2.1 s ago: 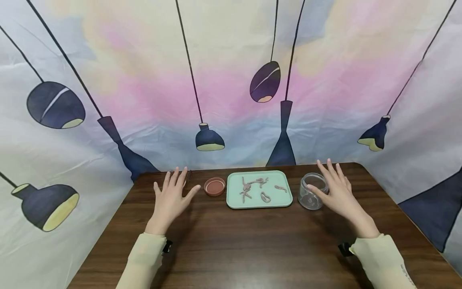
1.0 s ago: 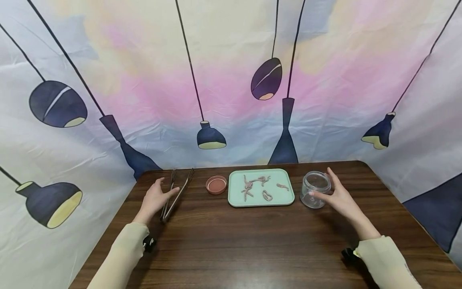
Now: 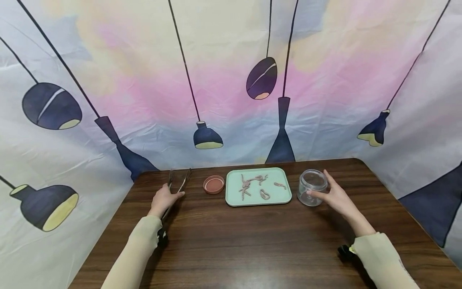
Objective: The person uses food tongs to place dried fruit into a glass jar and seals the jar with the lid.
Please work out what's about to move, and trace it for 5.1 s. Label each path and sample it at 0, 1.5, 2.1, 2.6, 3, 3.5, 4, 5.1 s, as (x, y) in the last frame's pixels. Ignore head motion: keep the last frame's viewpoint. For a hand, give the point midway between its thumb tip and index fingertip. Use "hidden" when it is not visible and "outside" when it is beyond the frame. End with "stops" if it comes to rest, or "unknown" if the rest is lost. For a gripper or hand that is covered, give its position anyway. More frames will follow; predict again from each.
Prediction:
metal food tongs: (174, 191) (194, 181) (224, 183) (243, 191) (249, 196) (250, 196) (250, 196) (251, 187)
looped dried fruit strip: (264, 194) (264, 194) (264, 194) (264, 194) (264, 194) (264, 194) hidden (265, 180)
left hand: (167, 189) (185, 181) (215, 184) (234, 193) (241, 200) (243, 200) (243, 200) (245, 192)

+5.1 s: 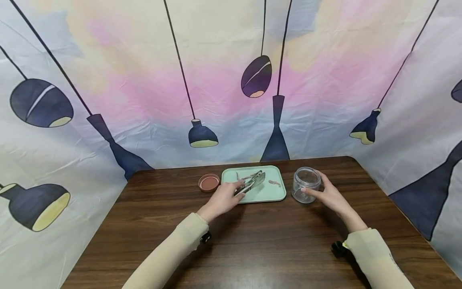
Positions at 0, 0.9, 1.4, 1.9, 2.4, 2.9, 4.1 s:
metal food tongs: (246, 185) (276, 167) (292, 170) (292, 175) (294, 176) (296, 178) (255, 161)
looped dried fruit strip: (260, 178) (292, 158) (308, 162) (307, 170) (307, 174) hidden (300, 194)
left hand: (240, 190) (270, 172) (285, 175) (285, 180) (285, 181) (286, 182) (250, 164)

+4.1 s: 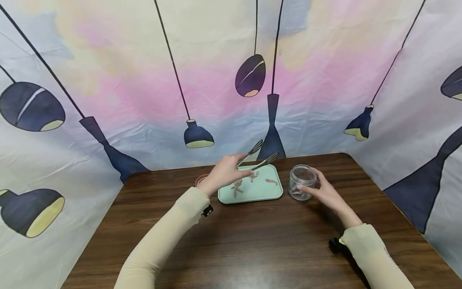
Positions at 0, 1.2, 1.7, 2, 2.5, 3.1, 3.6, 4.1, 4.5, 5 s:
metal food tongs: (250, 161) (236, 173) (235, 177) (235, 178) (239, 179) (239, 180) (237, 178) (239, 178) (240, 177) (236, 173)
left hand: (246, 164) (226, 177) (228, 180) (229, 182) (231, 183) (232, 184) (231, 181) (233, 182) (234, 181) (231, 176)

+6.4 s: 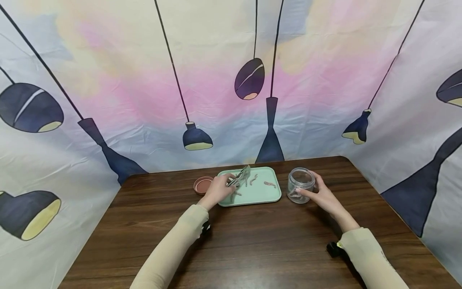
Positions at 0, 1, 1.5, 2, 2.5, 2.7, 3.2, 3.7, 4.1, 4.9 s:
metal food tongs: (236, 178) (243, 155) (272, 150) (287, 159) (292, 171) (291, 172) (289, 172) (285, 171) (276, 168) (247, 165)
thin dried fruit strip: (246, 178) (254, 151) (287, 148) (303, 158) (304, 171) (304, 173) (301, 173) hidden hidden hidden
left hand: (230, 182) (239, 158) (268, 155) (283, 164) (285, 176) (284, 177) (282, 177) (279, 174) (269, 170) (241, 167)

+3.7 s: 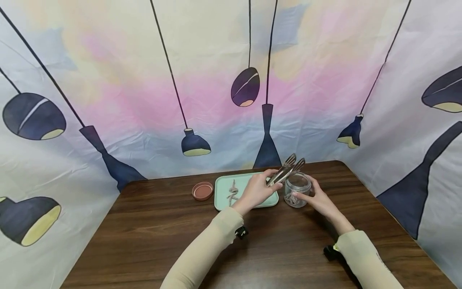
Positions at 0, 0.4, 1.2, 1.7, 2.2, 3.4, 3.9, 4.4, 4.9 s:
metal food tongs: (281, 174) (272, 171) (244, 169) (243, 180) (243, 184) (247, 181) (261, 170) (263, 170) (265, 170)
wavy dried fruit strip: (251, 184) (251, 184) (251, 184) hidden hidden (256, 182) (271, 168) (274, 168) (276, 168)
left hand: (275, 178) (266, 173) (238, 172) (237, 182) (237, 188) (242, 185) (254, 174) (257, 175) (259, 174)

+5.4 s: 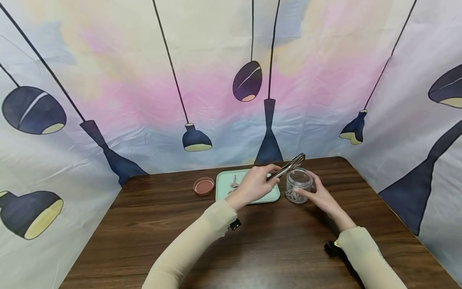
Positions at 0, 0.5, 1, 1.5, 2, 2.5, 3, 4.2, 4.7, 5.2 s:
metal food tongs: (283, 170) (291, 172) (284, 169) (260, 170) (255, 182) (256, 187) (257, 189) (253, 185) (250, 192) (252, 194)
left hand: (276, 175) (282, 178) (278, 171) (254, 173) (249, 184) (249, 189) (251, 192) (246, 190) (243, 194) (245, 197)

